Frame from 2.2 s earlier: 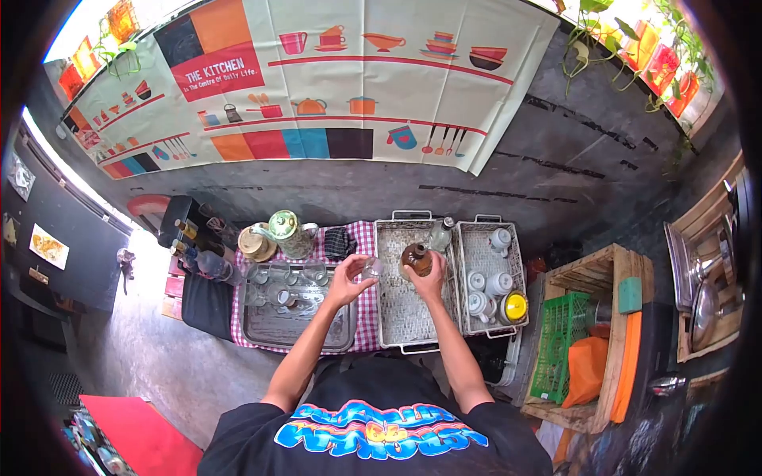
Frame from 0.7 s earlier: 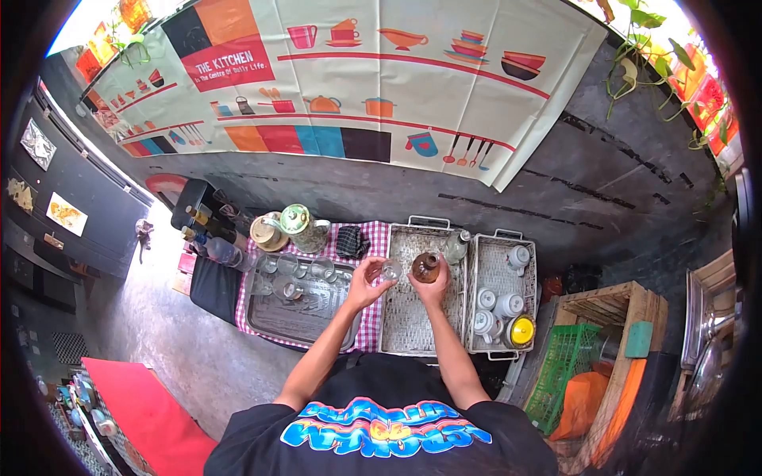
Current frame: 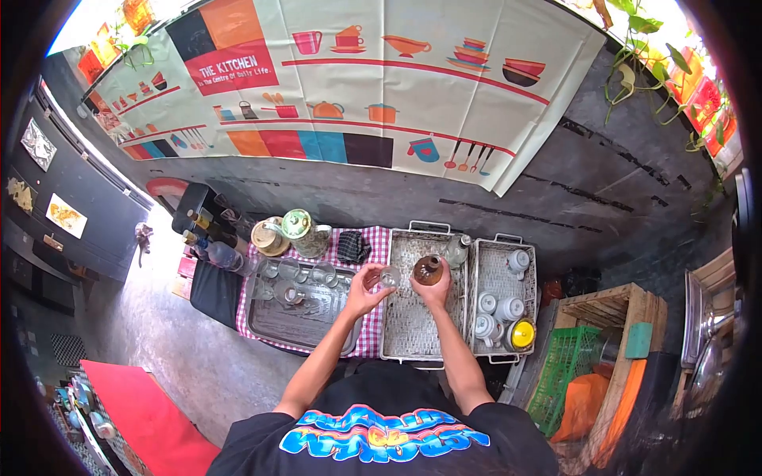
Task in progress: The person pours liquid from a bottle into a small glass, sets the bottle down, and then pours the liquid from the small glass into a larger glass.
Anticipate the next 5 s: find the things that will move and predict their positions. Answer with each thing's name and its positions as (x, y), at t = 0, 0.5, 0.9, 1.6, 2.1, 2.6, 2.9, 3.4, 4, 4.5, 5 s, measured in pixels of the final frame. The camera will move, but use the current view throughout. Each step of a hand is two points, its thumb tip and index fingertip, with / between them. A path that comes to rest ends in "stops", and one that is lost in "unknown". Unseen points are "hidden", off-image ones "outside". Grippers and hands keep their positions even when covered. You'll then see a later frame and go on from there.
glass bottle of amber liquid: (429, 270) (429, 277) (418, 281) (417, 282) (427, 279) stops
small clear shot glass: (389, 278) (386, 278) (386, 277) (380, 280) stops
left hand: (393, 291)/(385, 270) (389, 291)/(382, 269) (388, 290)/(382, 267) (384, 293)/(378, 269) stops
right hand: (413, 279)/(439, 258) (413, 287)/(435, 264) (409, 291)/(424, 264) (411, 290)/(412, 268) (419, 290)/(410, 268) (424, 289)/(408, 268) (424, 288)/(405, 267) stops

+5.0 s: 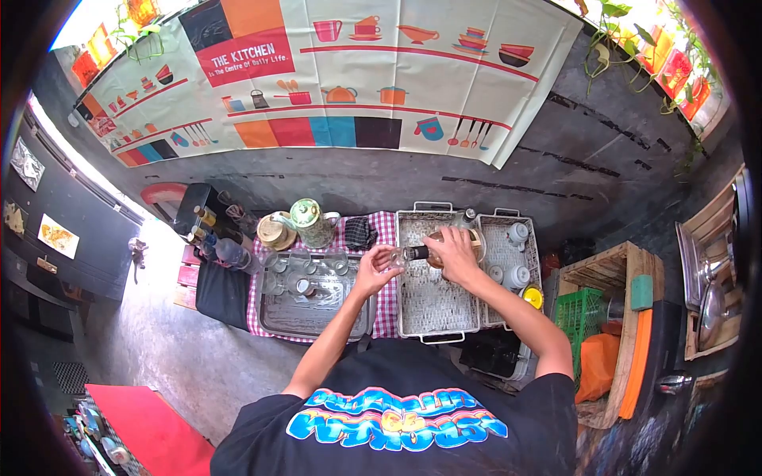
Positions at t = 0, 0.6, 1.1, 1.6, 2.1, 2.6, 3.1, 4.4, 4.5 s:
glass bottle of amber liquid: (445, 249) (435, 252) stops
small clear shot glass: (395, 258) (401, 253) (408, 248) (406, 248) (405, 254) (386, 264) (330, 269) (269, 283) (272, 284)
left hand: (402, 271)/(395, 250) (408, 267)/(398, 245) (415, 260)/(403, 242) (413, 260)/(401, 241) (413, 265)/(402, 246) (393, 275)/(382, 254) (337, 281)/(325, 261) (273, 294)/(265, 274) (277, 295)/(268, 276)
right hand: (446, 256)/(426, 240) (431, 262)/(428, 240) (425, 257)/(434, 231) (424, 256)/(438, 231) (424, 261)/(452, 229) (431, 268)/(447, 253) (353, 280)/(355, 277) (311, 285)/(313, 291) (318, 287)/(317, 292)

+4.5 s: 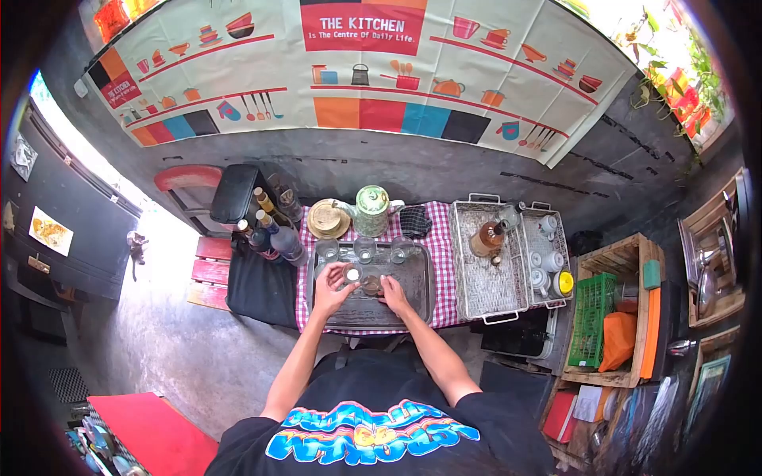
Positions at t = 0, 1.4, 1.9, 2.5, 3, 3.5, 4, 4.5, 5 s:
small clear shot glass: (351, 275) (372, 259) (378, 254) (380, 252) stops
larger clear drinking glass: (371, 284) (400, 258) stops
left hand: (357, 286)/(346, 266) (378, 271)/(367, 248) (384, 267)/(373, 242) (385, 267)/(376, 240) (387, 265)/(380, 239) (392, 263)/(389, 235) (394, 263)/(393, 235) (397, 262)/(395, 235) (395, 264)/(390, 242)
right hand: (383, 276)/(378, 282) (418, 248)/(411, 259) (422, 242)/(418, 257) (424, 242)/(420, 257) unknown

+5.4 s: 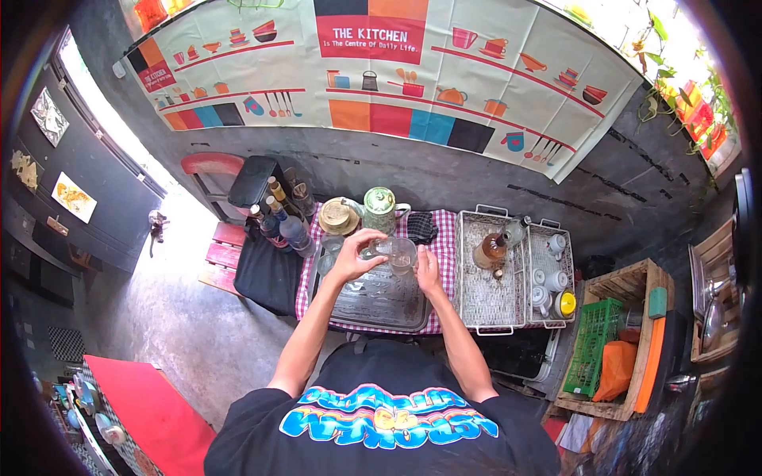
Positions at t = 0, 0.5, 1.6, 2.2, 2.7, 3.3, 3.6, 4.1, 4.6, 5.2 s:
small clear shot glass: (380, 246) (379, 248) (377, 250) (374, 254) (368, 255) (341, 258) (330, 266) (330, 271) stops
larger clear drinking glass: (402, 255) (402, 255) (399, 256) (394, 259) (388, 259) (374, 266) (370, 274) (367, 272) (368, 273) (361, 274)
left hand: (386, 260)/(386, 238) (386, 262)/(387, 240) (384, 262)/(386, 240) (380, 266)/(384, 244) (373, 267)/(375, 244) (350, 270)/(344, 248) (337, 277)/(331, 255) (336, 280)/(330, 261) (340, 280)/(334, 260) (343, 282)/(337, 262)
right hand: (422, 246)/(415, 263) (421, 248)/(415, 264) (418, 247)/(411, 261) (413, 250)/(406, 265) (404, 251)/(399, 266) (390, 257)/(386, 270) (382, 262)/(378, 273) (377, 263)/(372, 271) (378, 261)/(372, 268) (393, 271)/(387, 273)

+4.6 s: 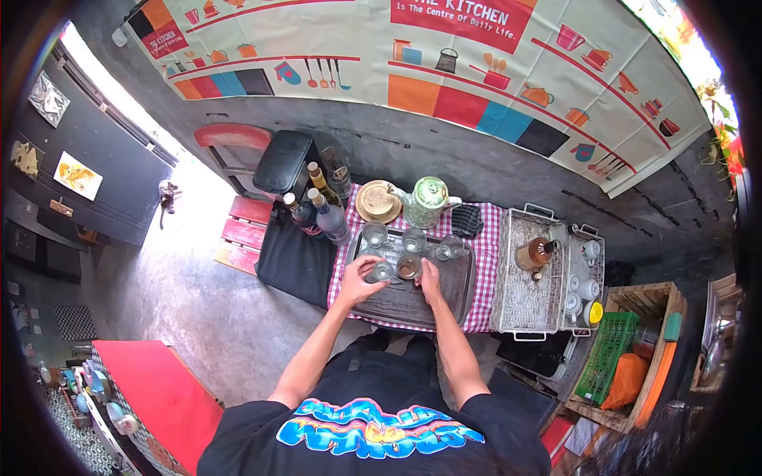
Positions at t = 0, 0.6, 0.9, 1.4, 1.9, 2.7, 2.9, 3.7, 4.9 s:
small clear shot glass: (382, 273) (383, 274) (399, 273) (433, 271) (493, 263) (531, 257) (531, 258) (528, 258) (515, 259)
left hand: (389, 284)/(382, 260) (391, 286)/(385, 263) (404, 286)/(398, 262) (439, 282)/(435, 259) (499, 276)/(495, 254) (535, 267)/(530, 246) (536, 268)/(531, 248) (532, 269)/(526, 249) (521, 268)/(515, 248)
right hand: (423, 257)/(415, 264) (438, 269)/(430, 270) (445, 276)/(438, 276) (483, 280)/(476, 279) (540, 267)/(545, 262) (530, 261)/(553, 238) (528, 259)/(552, 238) (526, 258)/(553, 239) (524, 272)/(545, 250)

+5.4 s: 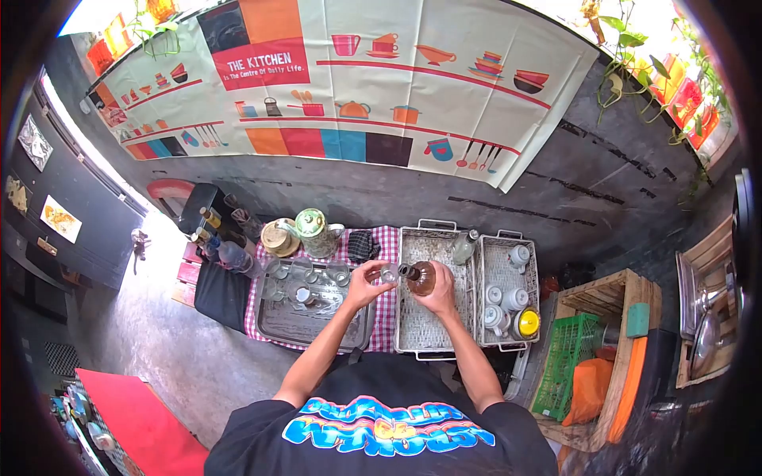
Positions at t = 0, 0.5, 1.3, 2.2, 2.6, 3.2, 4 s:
glass bottle of amber liquid: (421, 278) (428, 277) (435, 271) (442, 266) (442, 264) (445, 262) (448, 263)
right hand: (413, 289)/(431, 261) (421, 285)/(436, 260) (425, 280)/(441, 252) (433, 278)/(439, 249) (439, 276)/(441, 248) (447, 274)/(441, 245) (452, 275)/(445, 246)

